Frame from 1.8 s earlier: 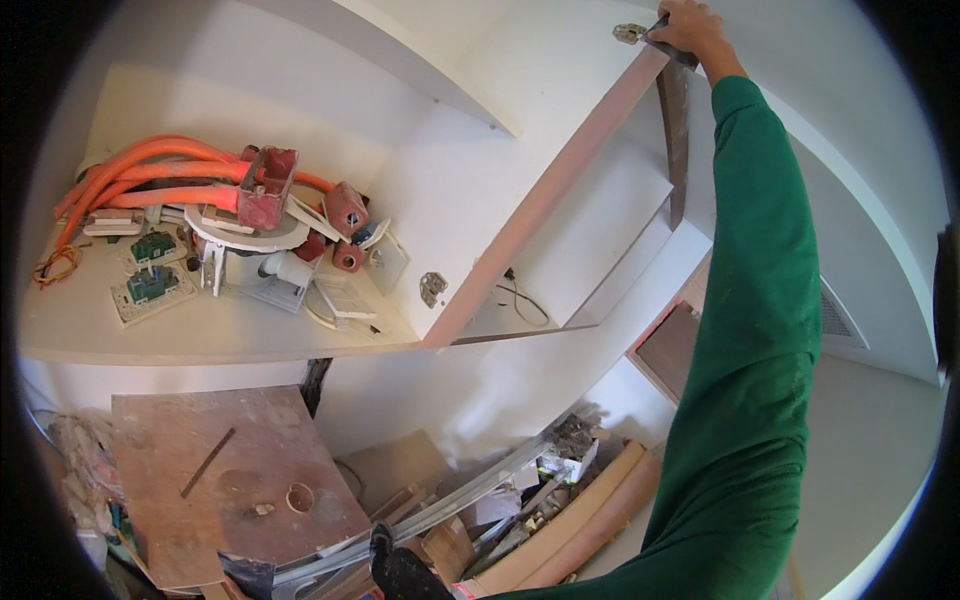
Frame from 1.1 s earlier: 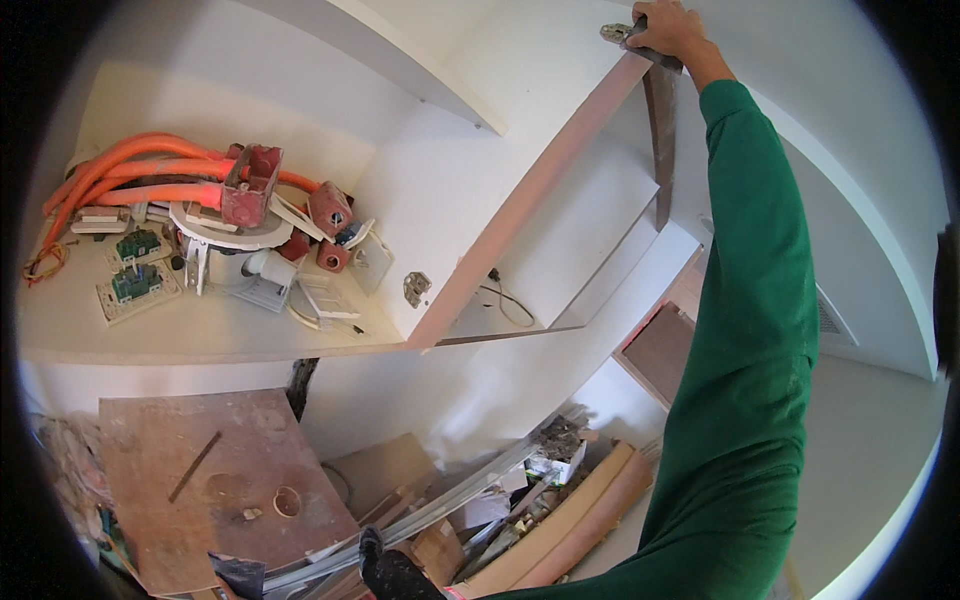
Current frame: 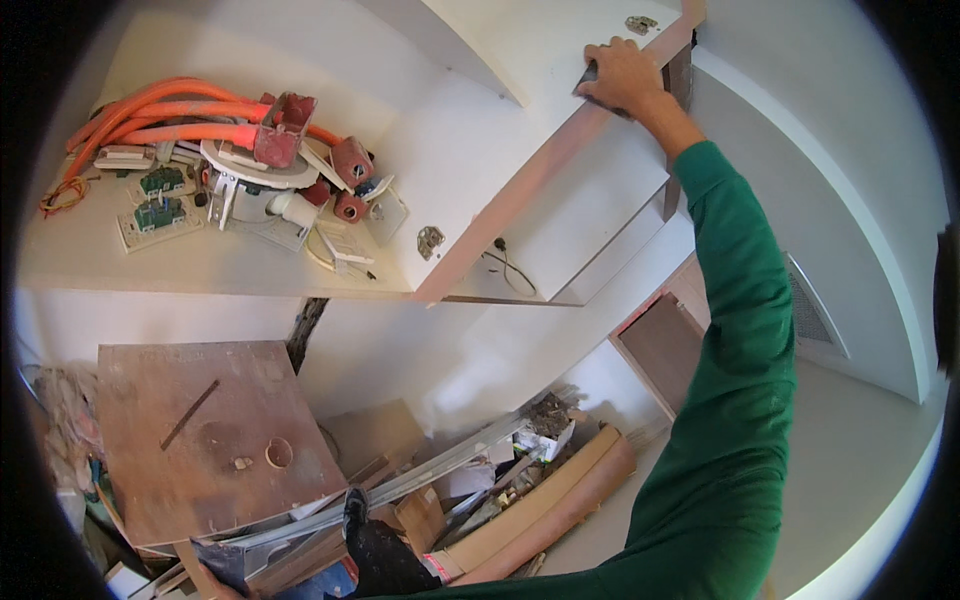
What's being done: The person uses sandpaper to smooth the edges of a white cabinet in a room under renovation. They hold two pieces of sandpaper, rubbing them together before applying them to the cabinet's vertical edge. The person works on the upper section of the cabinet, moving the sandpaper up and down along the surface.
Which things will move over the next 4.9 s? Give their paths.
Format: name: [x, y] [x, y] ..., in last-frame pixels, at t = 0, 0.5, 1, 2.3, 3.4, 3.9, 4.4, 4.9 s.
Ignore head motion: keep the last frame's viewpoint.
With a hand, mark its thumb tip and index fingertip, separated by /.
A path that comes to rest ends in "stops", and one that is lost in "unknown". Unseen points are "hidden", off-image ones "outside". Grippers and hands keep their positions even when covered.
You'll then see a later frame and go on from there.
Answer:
small dark square scraper blade: [593, 87] [484, 154] [455, 201] [279, 580] hidden hidden hidden hidden
wide black scraper blade: [222, 564] [213, 592] outside hidden hidden hidden hidden hidden
left hand: [196, 553]/[198, 534] [187, 584]/[193, 571] outside unknown
right hand: [584, 86]/[592, 60] [485, 167]/[484, 135] [465, 212]/[453, 181] [284, 577]/[255, 568] unknown

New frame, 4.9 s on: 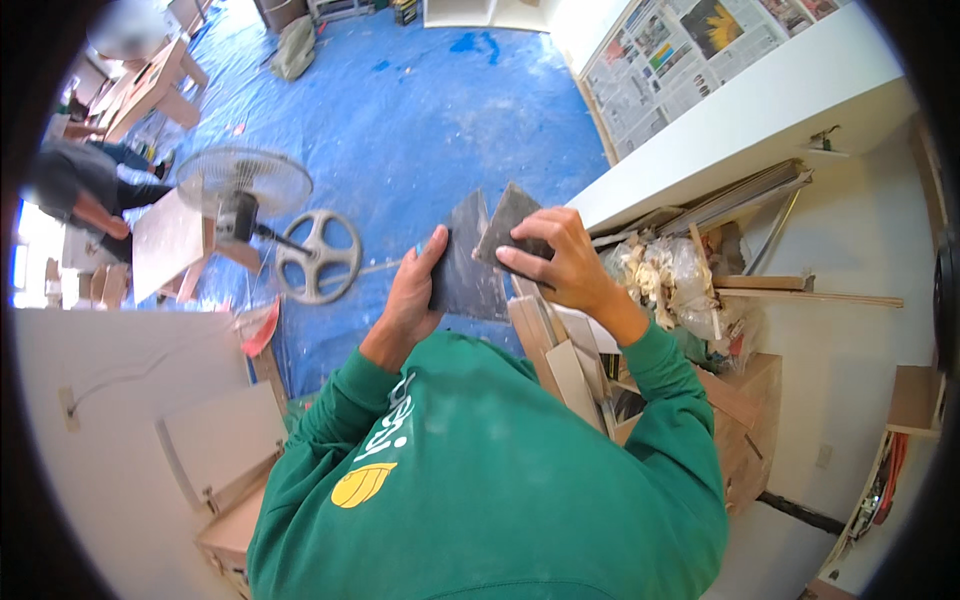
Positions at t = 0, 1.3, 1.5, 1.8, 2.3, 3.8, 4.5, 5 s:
small dark square scraper blade: [513, 229] [517, 185] [524, 185] [542, 174] [525, 143] [555, 125] [538, 135] [538, 157]
wide black scraper blade: [468, 264] [451, 169] [447, 157] [460, 126] [419, 136] [482, 137] [481, 156] [491, 166]
left hand: [440, 229]/[466, 236] [417, 162]/[438, 152] [413, 153]/[434, 147] [428, 121]/[450, 122] [386, 133]/[402, 127] [452, 126]/[469, 133] [454, 147]/[473, 153] [465, 151]/[481, 163]
right hand: [525, 260]/[501, 256] [522, 182]/[517, 165] [535, 175]/[528, 163] [557, 163]/[546, 154] [553, 128]/[529, 122] [574, 133]/[558, 110] [550, 137]/[537, 119] [542, 153]/[527, 143]

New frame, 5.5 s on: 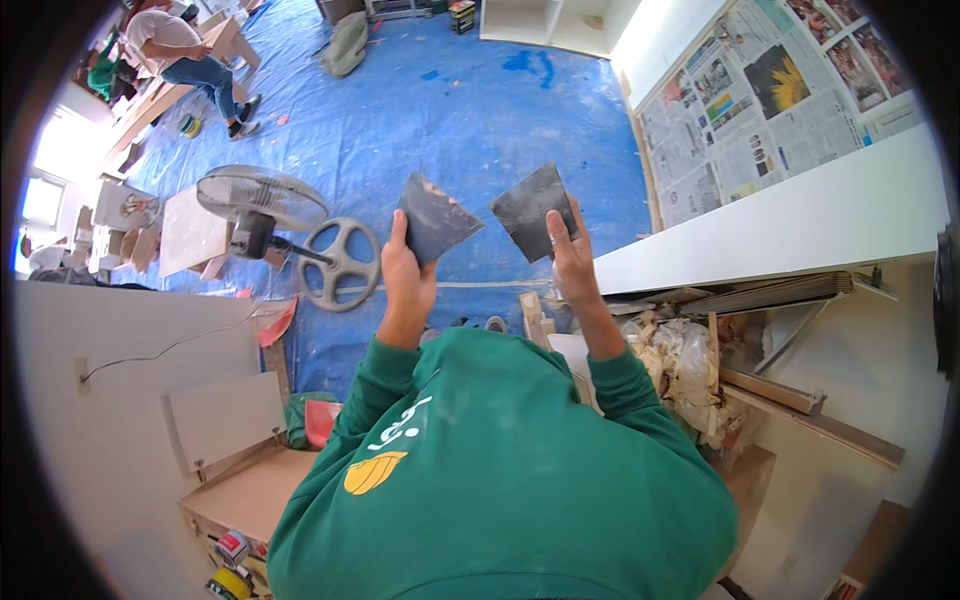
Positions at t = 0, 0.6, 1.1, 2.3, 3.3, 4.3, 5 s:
small dark square scraper blade: [534, 211] [543, 227] [551, 254] [591, 269] [568, 294] [518, 194] [506, 220]
wide black scraper blade: [435, 219] [479, 232] [500, 247] [501, 218] [533, 244] [450, 262] [457, 278]
left hand: [398, 214]/[421, 208] [444, 213]/[470, 222] [475, 225]/[490, 254] [472, 189]/[493, 193] [531, 213]/[526, 235] [492, 276]/[480, 281] [497, 291]/[486, 295]
right hand: [553, 214]/[545, 194] [551, 242]/[546, 210] [545, 274]/[541, 234] [583, 249]/[551, 258] [558, 249]/[522, 283] [521, 177]/[532, 162] [506, 209]/[526, 192]

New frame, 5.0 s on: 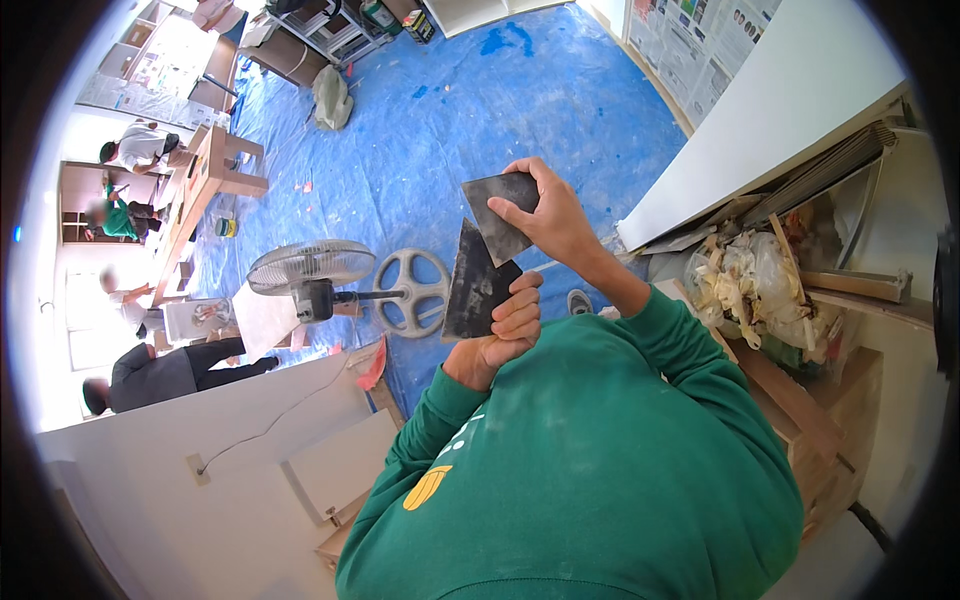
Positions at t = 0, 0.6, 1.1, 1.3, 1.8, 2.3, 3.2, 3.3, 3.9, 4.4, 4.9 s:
small dark square scraper blade: [501, 211] [550, 199] [551, 200] [504, 236] [454, 275] [460, 268] [465, 254] [466, 255] [495, 231] [507, 211] [517, 206]
wide black scraper blade: [475, 285] [487, 275] [475, 274] [467, 271] [442, 292] [448, 297] [462, 295] [463, 295] [459, 282] [465, 279] [468, 277]
left hand: [519, 282]/[509, 290] [509, 264]/[512, 272] [509, 267]/[503, 282] [495, 262]/[496, 273] [455, 276]/[487, 258] [455, 275]/[479, 266] [470, 271]/[491, 286] [471, 269]/[492, 286] [456, 261]/[484, 287] [476, 258]/[488, 284] [469, 256]/[490, 283]
right hand: [493, 203]/[511, 176] [559, 194]/[556, 170] [557, 207]/[540, 173] [511, 247]/[483, 211] [484, 310]/[443, 247] [482, 289]/[446, 239] [484, 277]/[455, 232] [483, 275]/[454, 231] [497, 238]/[474, 206] [513, 216]/[487, 187] [522, 212]/[500, 184]

